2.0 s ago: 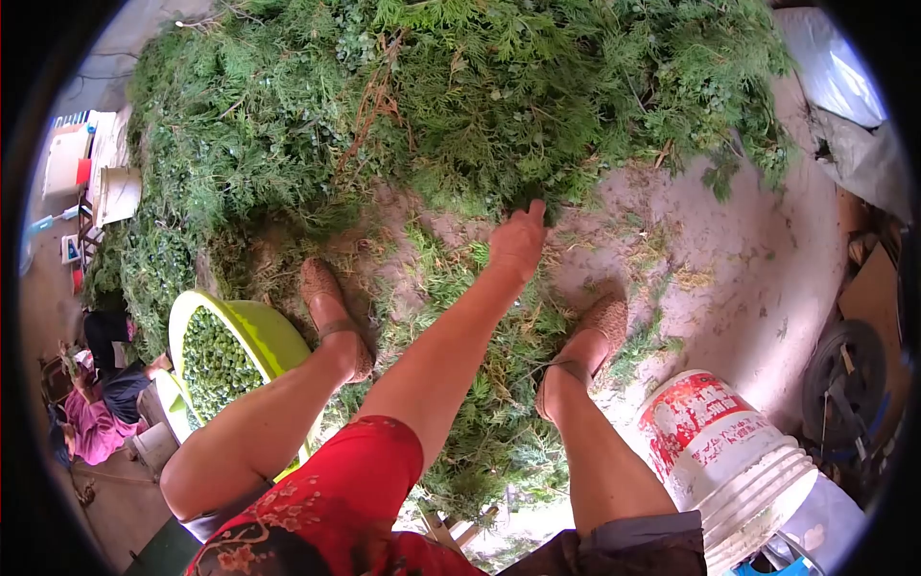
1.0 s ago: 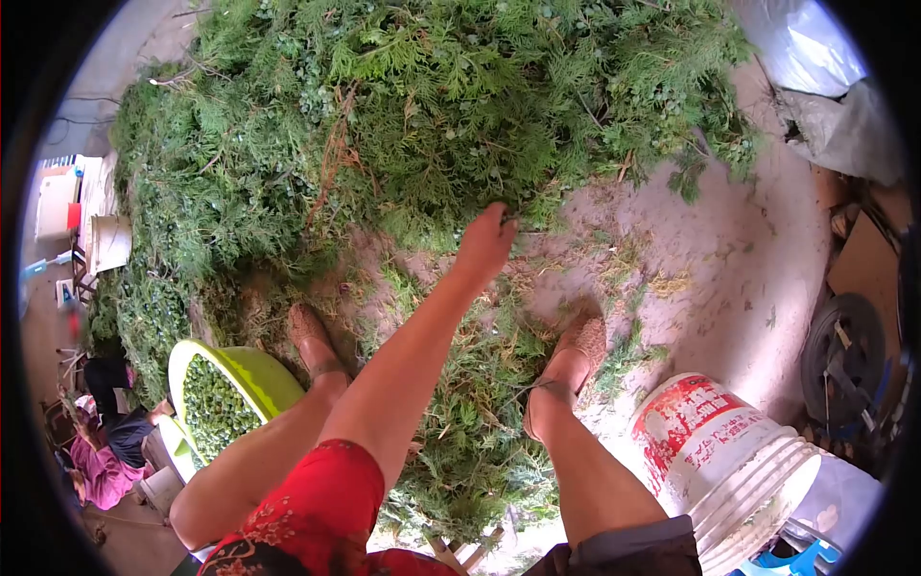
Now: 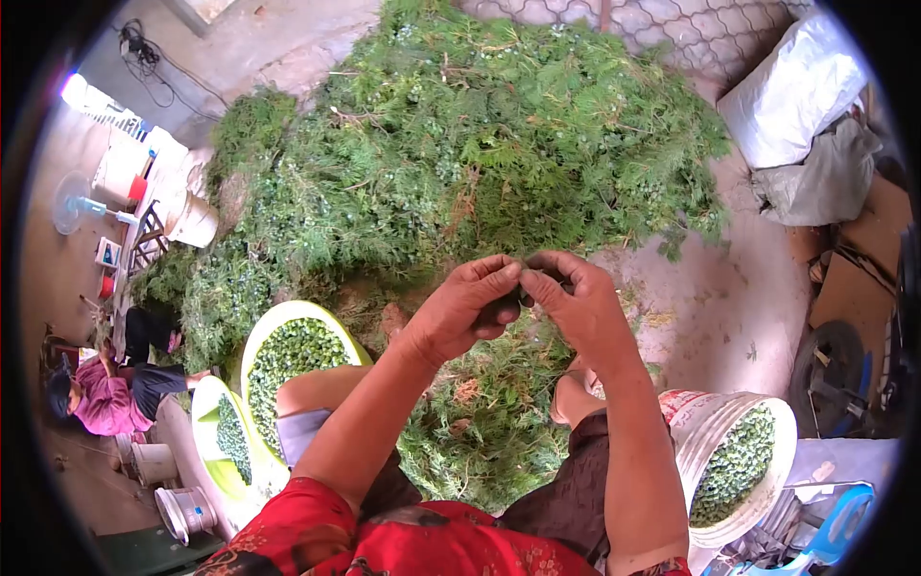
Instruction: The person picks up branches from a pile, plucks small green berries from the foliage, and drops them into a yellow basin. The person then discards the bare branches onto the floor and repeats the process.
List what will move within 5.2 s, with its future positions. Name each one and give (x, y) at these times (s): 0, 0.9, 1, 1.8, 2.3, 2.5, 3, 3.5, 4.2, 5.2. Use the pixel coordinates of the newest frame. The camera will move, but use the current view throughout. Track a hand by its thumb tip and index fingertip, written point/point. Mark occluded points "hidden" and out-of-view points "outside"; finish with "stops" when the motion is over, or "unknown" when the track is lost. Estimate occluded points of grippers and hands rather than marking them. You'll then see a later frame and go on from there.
small handful of green berries: (517, 292) (267, 342) hidden hidden hidden hidden hidden hidden hidden hidden
left hand: (513, 264)/(523, 273) (260, 329)/(270, 322) (261, 358)/(263, 353) (426, 376)/(437, 361) (435, 363)/(446, 332) (435, 362)/(446, 334) (426, 369)/(436, 344) (429, 366)/(444, 335) (419, 377)/(438, 343) (423, 382)/(440, 347)
right hand: (529, 276)/(536, 264) (543, 247)/(544, 249) (542, 248)/(545, 248) (581, 296)/(580, 299) (558, 271)/(579, 266) (559, 286)/(560, 290) (552, 293)/(553, 297) (570, 297)/(575, 300) (527, 328)/(532, 326) (505, 347)/(509, 356)

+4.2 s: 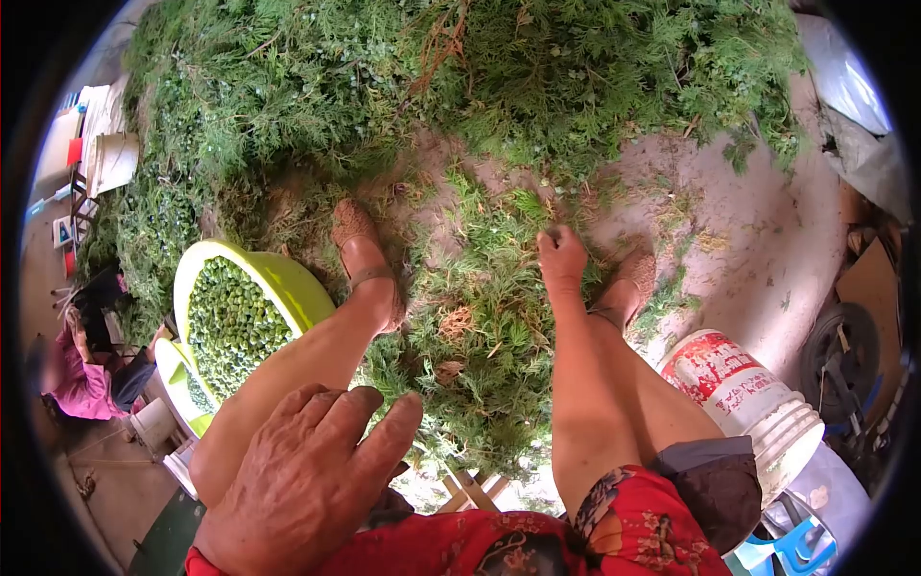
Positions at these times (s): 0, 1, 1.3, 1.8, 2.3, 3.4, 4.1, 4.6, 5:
handful of green berries: hidden hidden hidden (554, 265) hidden (587, 225) (609, 242) (597, 237) (586, 232)
left hand: (384, 472)/(409, 410) (394, 497)/(417, 444) (382, 497)/(411, 455) (378, 510)/(406, 466) (343, 495)/(394, 443) (367, 490)/(402, 437) (366, 490)/(416, 436) (360, 485)/(413, 428) (363, 482)/(416, 426)
right hand: (543, 236)/(550, 232) (513, 272)/(519, 283) (535, 285)/(553, 280) (562, 236)/(552, 256) (540, 178)/(552, 174) (598, 208)/(594, 212) (626, 224)/(616, 227) (602, 204)/(611, 203) (589, 158)/(592, 160)

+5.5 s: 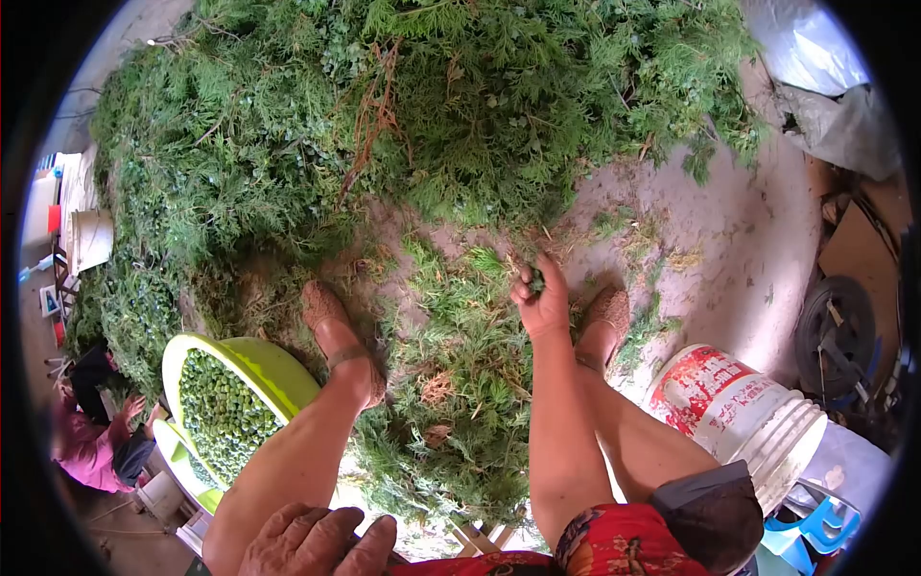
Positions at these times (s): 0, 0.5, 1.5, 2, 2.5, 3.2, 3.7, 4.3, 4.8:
handful of green berries: (534, 282) (583, 198) (584, 235) (590, 234) (596, 232) (223, 573) outside outside outside
right hand: (541, 253)/(535, 253) (580, 196)/(587, 191) (587, 215)/(582, 209) (587, 165)/(603, 164) (603, 212)/(594, 208) outside/(170, 536) outside outside outside

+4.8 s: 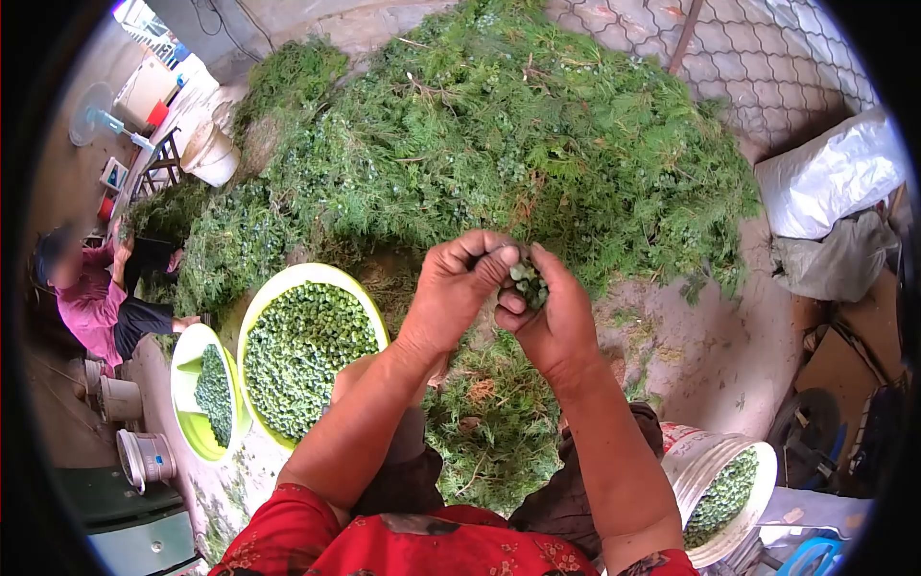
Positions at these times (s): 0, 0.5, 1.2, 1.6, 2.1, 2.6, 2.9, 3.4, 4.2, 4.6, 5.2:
handful of green berries: (528, 281) (541, 280) (538, 287) (535, 289) (559, 281) (566, 282) (559, 287) (571, 290) (568, 278) (503, 283) (363, 310)
left hand: (514, 254)/(520, 253) (470, 213)/(473, 228) (518, 269)/(515, 264) (514, 260)/(513, 262) (515, 271)/(517, 258) (546, 298)/(546, 290) (544, 282)/(544, 278) (505, 252)/(508, 254) (476, 235)/(523, 242) (492, 260)/(512, 238) (454, 286)/(478, 282)
right hand: (537, 248)/(513, 255) (546, 251)/(536, 247) (562, 253)/(535, 252) (548, 249)/(532, 257) (582, 248)/(559, 247) (583, 255)/(559, 249) (576, 258)/(558, 257) (588, 254)/(573, 259) (544, 263)/(538, 263) (503, 295)/(508, 266) (458, 320)/(476, 305)

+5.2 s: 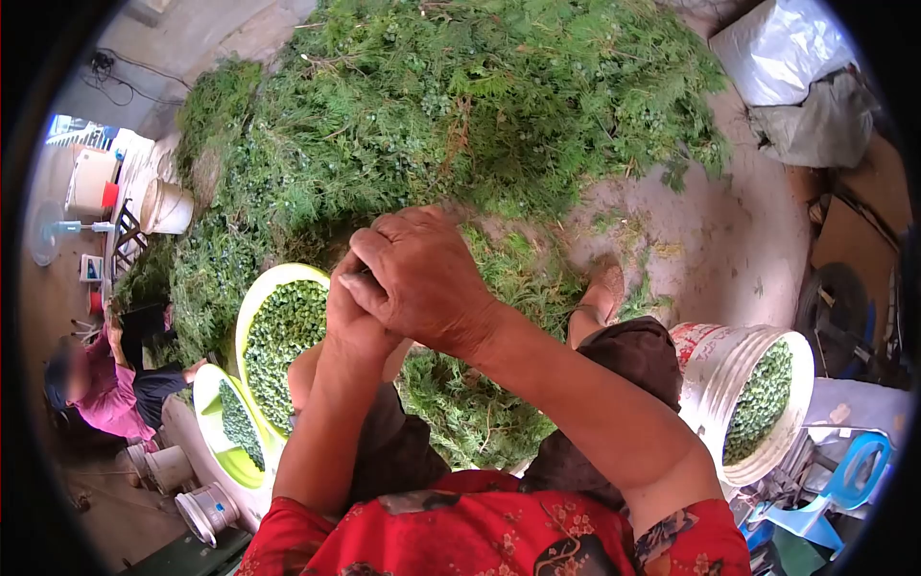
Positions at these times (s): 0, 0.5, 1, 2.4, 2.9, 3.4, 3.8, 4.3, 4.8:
handful of green berries: (297, 297) (255, 333) hidden hidden hidden hidden hidden hidden hidden
cypress branch with berries: hidden hidden hidden (488, 109) (462, 116) (383, 144) (400, 142) (472, 72) (413, 102)
left hand: (366, 241)/(387, 228) (249, 318)/(256, 322) (374, 172)/(368, 177) (438, 95)/(435, 103) (363, 82)/(372, 91) (345, 117)/(353, 106) (352, 123)/(369, 118) (354, 107)/(344, 79) (417, 119)/(412, 99)
right hand: (359, 277)/(372, 255) (563, 85)/(539, 97) (466, 335)/(457, 322) (565, 267)/(561, 253) (502, 146)/(524, 79) (423, 150)/(413, 109) (447, 165)/(438, 141) (472, 115)/(465, 107) (452, 119)/(447, 104)

